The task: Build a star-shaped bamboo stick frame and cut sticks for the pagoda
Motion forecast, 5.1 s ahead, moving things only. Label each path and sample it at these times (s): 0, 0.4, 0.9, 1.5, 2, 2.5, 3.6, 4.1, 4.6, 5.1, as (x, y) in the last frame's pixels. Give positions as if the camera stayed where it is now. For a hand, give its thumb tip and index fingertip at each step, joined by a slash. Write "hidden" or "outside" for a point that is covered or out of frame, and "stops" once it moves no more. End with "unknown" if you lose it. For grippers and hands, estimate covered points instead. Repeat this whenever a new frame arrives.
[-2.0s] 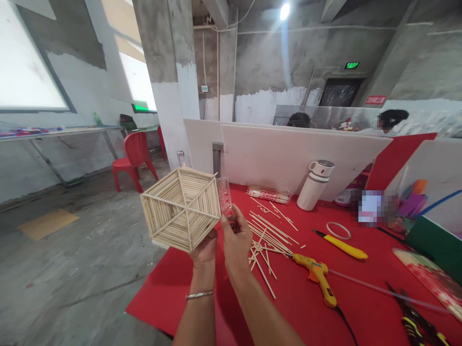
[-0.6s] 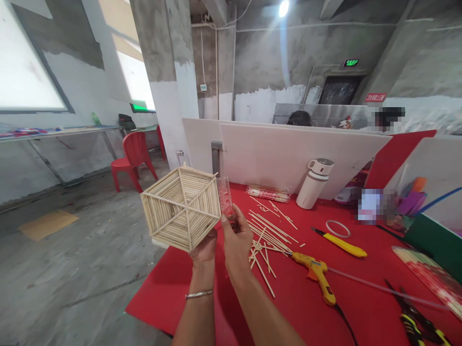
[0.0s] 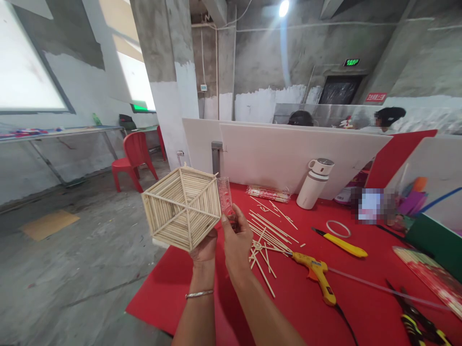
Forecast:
bamboo stick pagoda model: (182, 208) (183, 208) (183, 208) (184, 208) (184, 208) (184, 208) (215, 181) (228, 180) stops
clear pink plastic ruler: (225, 200) (226, 200) (227, 200) (227, 200) (227, 200) (228, 200) (312, 215) (299, 219) (259, 276) (253, 272)
left hand: (187, 222)/(183, 214) (188, 223)/(184, 216) (189, 222)/(184, 217) (188, 223)/(185, 216) (189, 223)/(185, 213) (188, 221)/(188, 217) (220, 192)/(221, 195) (233, 202)/(228, 206) (212, 220)/(208, 232) (193, 240)/(192, 255)
right hand: (225, 216)/(232, 205) (225, 216)/(231, 206) (225, 216)/(232, 206) (225, 216)/(232, 207) (226, 216)/(232, 207) (225, 216)/(232, 206) (317, 234)/(321, 224) (308, 240)/(312, 228) (275, 287)/(274, 282) (266, 290)/(267, 294)

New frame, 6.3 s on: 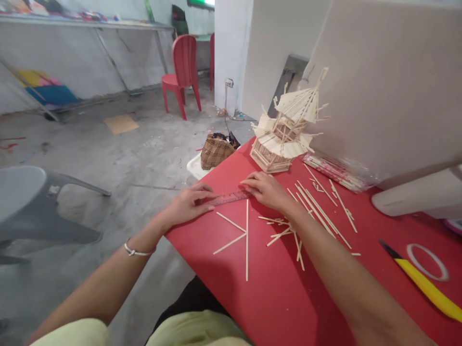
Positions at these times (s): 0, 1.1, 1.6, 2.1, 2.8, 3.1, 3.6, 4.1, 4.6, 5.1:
right hand: (247, 188)/(240, 186) (258, 192)/(251, 188) (258, 190)/(252, 187) stops

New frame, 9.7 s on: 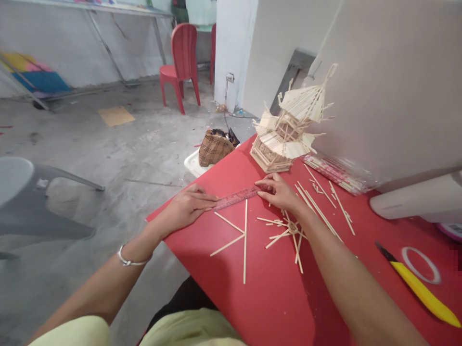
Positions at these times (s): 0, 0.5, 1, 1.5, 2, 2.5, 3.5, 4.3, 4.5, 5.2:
clear pink plastic ruler: (235, 198) (235, 198) (235, 198) (235, 195) (226, 190) (187, 194) (207, 197) (218, 206) (220, 206) (227, 209)
K-shaped bamboo stick frame: (244, 235) (244, 235) (244, 235) (244, 235) (244, 235) (244, 234) (236, 241) (224, 253) stops
left hand: (210, 206)/(220, 205) (210, 206)/(220, 206) (210, 205)/(220, 205) (209, 204)/(220, 201) (207, 193)/(209, 194) (176, 203)/(174, 196) (191, 208)/(190, 205) (194, 204)/(203, 202) (190, 207)/(205, 202) (190, 213)/(211, 212)
right hand: (259, 192)/(255, 185) (259, 192)/(255, 185) (257, 193)/(254, 185) (258, 192)/(258, 185) (247, 183)/(244, 172) (249, 218)/(244, 215) (252, 240)/(255, 242) (252, 211)/(241, 203) (255, 215)/(244, 203) (258, 219)/(249, 206)

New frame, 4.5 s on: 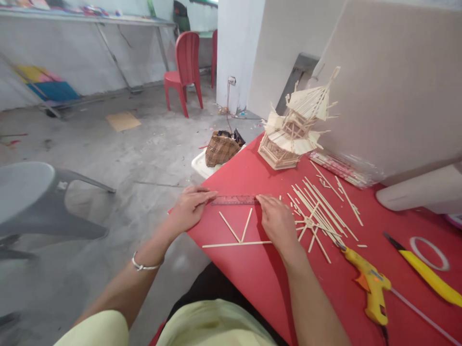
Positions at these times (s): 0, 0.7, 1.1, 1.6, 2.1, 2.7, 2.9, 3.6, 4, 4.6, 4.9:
left hand: (207, 200)/(219, 196) (207, 206)/(225, 205) (206, 207)/(225, 207) (207, 206)/(225, 207) (208, 205)/(225, 207) (207, 207)/(225, 208) (208, 206)/(225, 208) (208, 206)/(226, 207) (205, 204)/(220, 203) (204, 208)/(215, 202) (204, 210)/(217, 205)
right hand: (266, 208)/(255, 197) (269, 212)/(259, 200) (269, 211)/(261, 200) (269, 211)/(260, 199) (269, 211)/(260, 199) (269, 211)/(262, 201) (269, 211)/(261, 202) (269, 211)/(261, 201) (262, 205)/(256, 193) (255, 252)/(258, 259) (253, 245)/(255, 252)

